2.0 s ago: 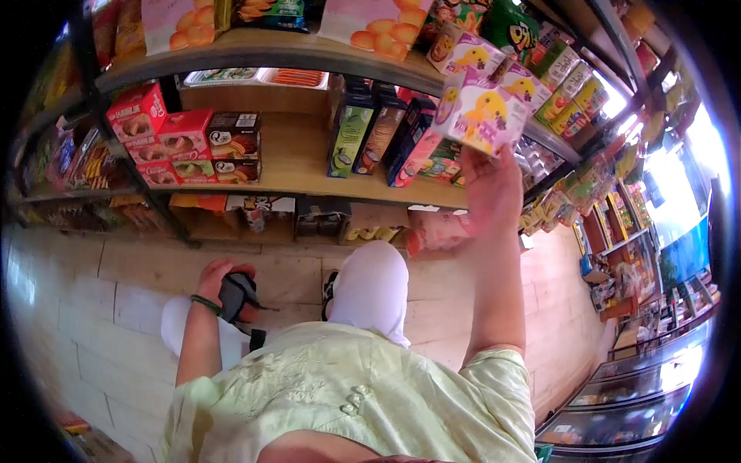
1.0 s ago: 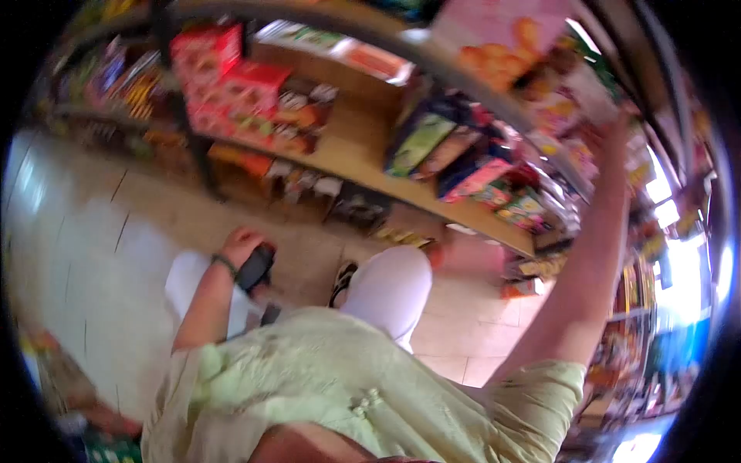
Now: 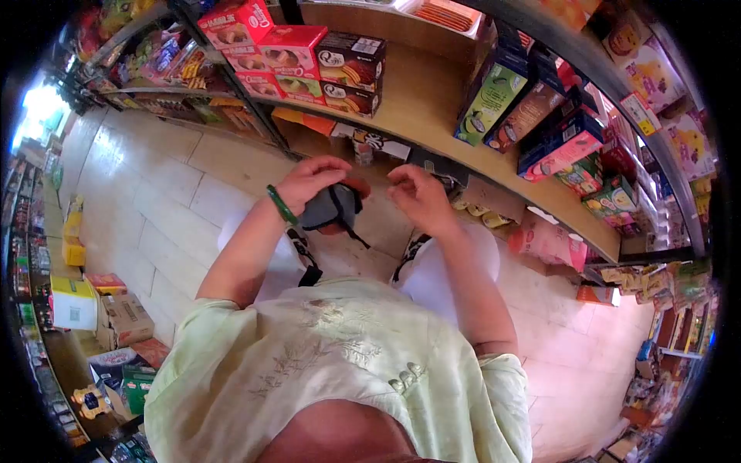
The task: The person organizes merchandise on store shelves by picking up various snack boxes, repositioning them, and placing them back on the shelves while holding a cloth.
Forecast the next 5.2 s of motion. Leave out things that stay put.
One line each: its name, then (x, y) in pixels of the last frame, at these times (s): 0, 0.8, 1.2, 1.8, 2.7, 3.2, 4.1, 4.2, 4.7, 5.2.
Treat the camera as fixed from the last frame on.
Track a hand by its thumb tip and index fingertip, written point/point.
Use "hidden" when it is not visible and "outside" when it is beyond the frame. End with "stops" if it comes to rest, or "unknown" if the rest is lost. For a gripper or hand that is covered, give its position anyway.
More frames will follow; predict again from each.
pair of stacked brown Q cake boxes: (351, 73) (354, 71) (353, 71) (393, 96) (466, 163) (447, 159) (425, 154) (431, 148) (459, 149) (451, 147)
gray and reddish-brown cloth: (335, 205) (300, 219) (302, 218) (304, 204) (424, 85) (353, 44) (323, 52) (352, 50) (374, 65) (299, 54)
left hand: (342, 173)/(349, 169) (317, 194)/(317, 192) (318, 198)/(319, 193) (306, 177)/(312, 175) (420, 95)/(425, 79) (365, 54)/(355, 38) (365, 50)/(342, 40) (385, 61)/(360, 49) (396, 80)/(372, 63) (340, 48)/(323, 44)
right hand: (394, 190)/(396, 178) (351, 98)/(383, 68) (349, 94)/(375, 71) (385, 132)/(405, 109) (456, 193)/(471, 164) (444, 191)/(453, 167) (434, 189)/(448, 156) (438, 182)/(450, 152) (454, 179)/(467, 158) (453, 176)/(467, 153)

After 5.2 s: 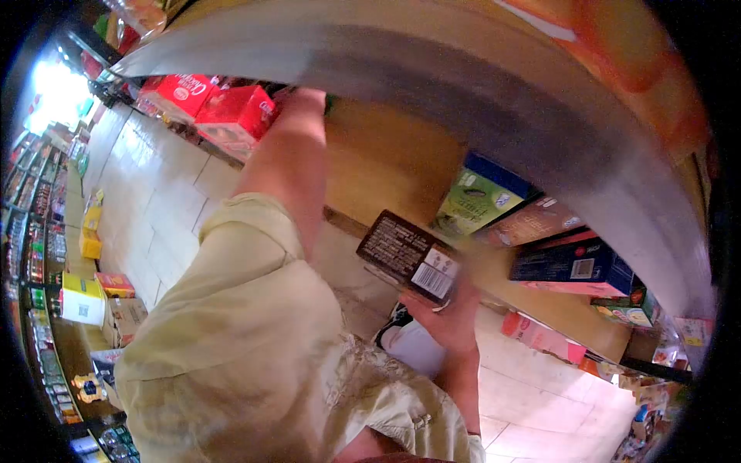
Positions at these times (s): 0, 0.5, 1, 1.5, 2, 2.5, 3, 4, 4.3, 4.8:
pair of stacked brown Q cake boxes: (410, 259) (402, 255) (397, 248) (402, 241) (428, 261) (419, 274) (453, 293) (350, 159) (328, 145) (332, 139)
gray and reddish-brown cloth: (281, 93) (380, 89) (406, 104) (407, 113) (407, 123) (333, 194) (366, 232) (302, 277) stops
left hand: (328, 84)/(310, 79) (401, 120)/(398, 110) (390, 96)/(389, 88) (342, 56)/(338, 49) (386, 138)/(400, 125) (312, 205)/(331, 197) (362, 257)/(375, 250) (289, 276)/(300, 269) stops
right hand: (408, 295)/(436, 262) (396, 293)/(425, 253) (394, 284)/(422, 252) (401, 288)/(430, 250) (420, 286)/(446, 261) (410, 294)/(438, 265) (443, 313)/(490, 282) (354, 185)/(387, 155) (332, 172)/(365, 139) (330, 175)/(371, 139)

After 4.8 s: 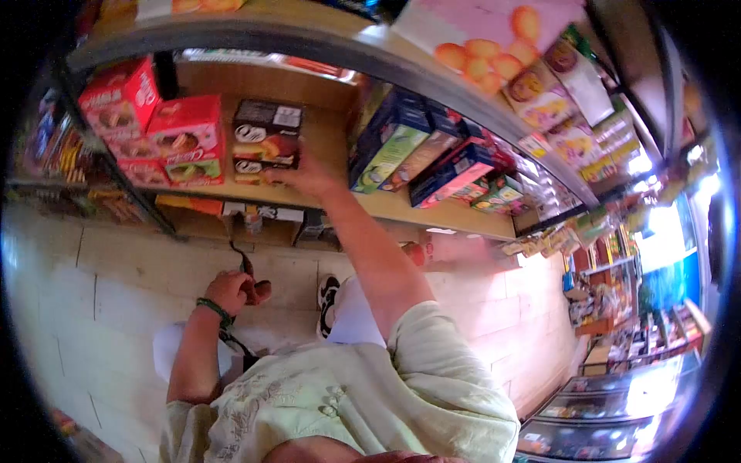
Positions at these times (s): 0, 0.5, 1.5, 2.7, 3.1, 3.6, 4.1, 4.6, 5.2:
pink and white snack box with yellow cartoon: (582, 83) (582, 83) (634, 130) (300, 239) (309, 226) (277, 263) (281, 261) (294, 301) (317, 183)
gray and reddish-brown cloth: (251, 288) (247, 298) (243, 312) (257, 314) (248, 310) (257, 327) (259, 323) (259, 328) (256, 314)
left hand: (241, 292)/(249, 284) (238, 294)/(243, 285) (239, 314)/(240, 309) (248, 304)/(250, 296) (247, 293)/(239, 285) (258, 301)/(262, 277) (262, 311)/(253, 273) (273, 322)/(270, 292) (264, 302)/(253, 283)
right hand: (268, 171)/(287, 140) (404, 217)/(404, 201) (609, 166)/(632, 159) (323, 262)/(313, 244) (319, 247)/(307, 241) (284, 294)/(284, 270) (285, 293)/(284, 270) (301, 317)/(292, 281) (327, 197)/(327, 161)

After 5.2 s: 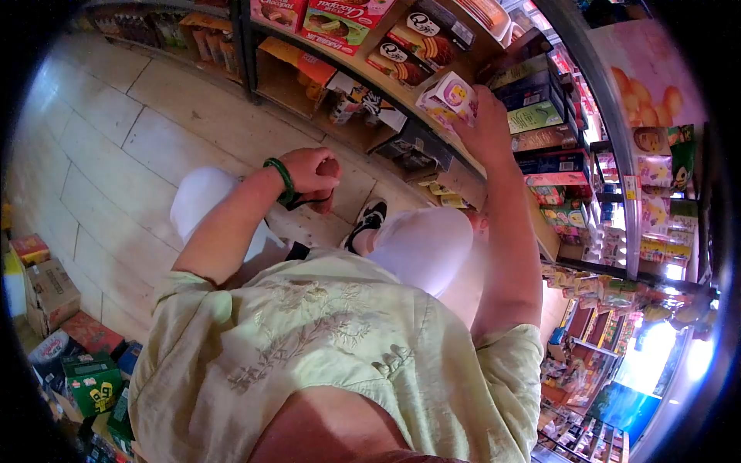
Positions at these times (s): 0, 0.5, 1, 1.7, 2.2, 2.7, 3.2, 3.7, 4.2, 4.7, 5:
pink and white snack box with yellow cartoon: (655, 210) (655, 210) (655, 210) (655, 210) (654, 207) (656, 199) (688, 248) (505, 109) (487, 81) (477, 82) (476, 84)
gray and reddish-brown cloth: (318, 192) (318, 186) (316, 185) (295, 202) (285, 206) (285, 207) (287, 206) (286, 201) (289, 203) stops
left hand: (336, 183)/(330, 162) (332, 183)/(327, 160) (330, 182)/(323, 160) (309, 195)/(302, 176) (297, 196)/(291, 177) (297, 198)/(290, 181) (302, 195)/(296, 189) (290, 189)/(289, 187) (295, 192)/(294, 189) (292, 196)/(297, 188) (302, 195)/(295, 187)
right hand: (457, 119)/(474, 89) (453, 108)/(466, 79) (485, 148)/(492, 120) (659, 223)/(673, 232) (658, 214)/(669, 214) (657, 212)/(672, 209) (663, 255)/(681, 281) (511, 139)/(546, 117) (500, 99)/(524, 77) (509, 103)/(511, 76) (512, 107)/(511, 76)

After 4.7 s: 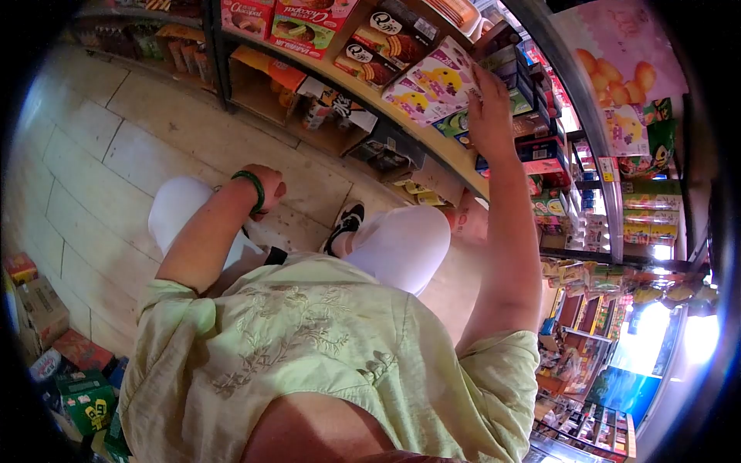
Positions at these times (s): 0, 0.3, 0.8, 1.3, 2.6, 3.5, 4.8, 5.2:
right hand: (475, 94)/(477, 68) (479, 99)/(476, 67) (478, 105)/(477, 70) (437, 118)/(433, 93) (370, 115)/(386, 91) (362, 122)/(371, 101) (632, 142)/(641, 142) (634, 153)/(643, 154)

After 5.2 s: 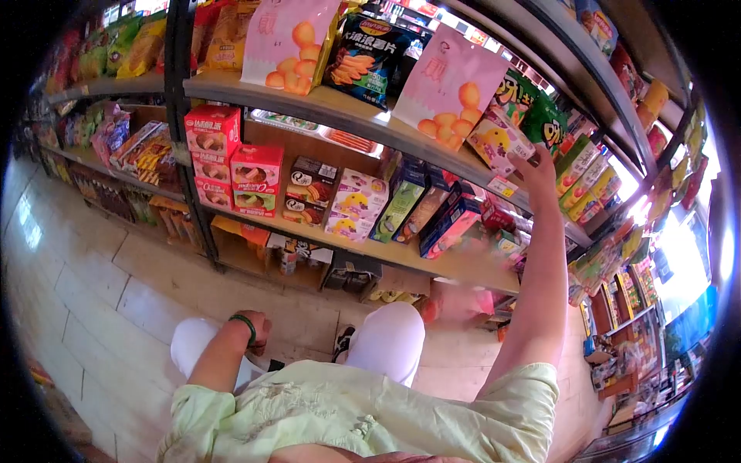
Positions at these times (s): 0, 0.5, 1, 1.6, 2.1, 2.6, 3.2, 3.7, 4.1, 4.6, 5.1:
pink and white snack box with yellow cartoon: (500, 141) (489, 152) (346, 219) (342, 228) (380, 177) (377, 161) (373, 168) stops
left hand: (267, 330)/(259, 328) (261, 345)/(261, 340) (270, 311)/(266, 317) (274, 312)/(267, 311) (270, 312)/(267, 317) (272, 318)/(269, 316) (272, 321)/(269, 319) (274, 322)/(269, 320) (275, 321)/(269, 320) (274, 324)/(267, 323) (271, 325)/(267, 327)
right hand: (510, 155)/(525, 147) (496, 182)/(531, 163) (361, 252)/(382, 215) (357, 250)/(374, 217) (396, 189)/(410, 168) (393, 170)/(402, 150) (387, 175)/(397, 151) (390, 174)/(399, 149) (405, 191)/(411, 163) (415, 196)/(410, 170) (407, 208)/(411, 184)

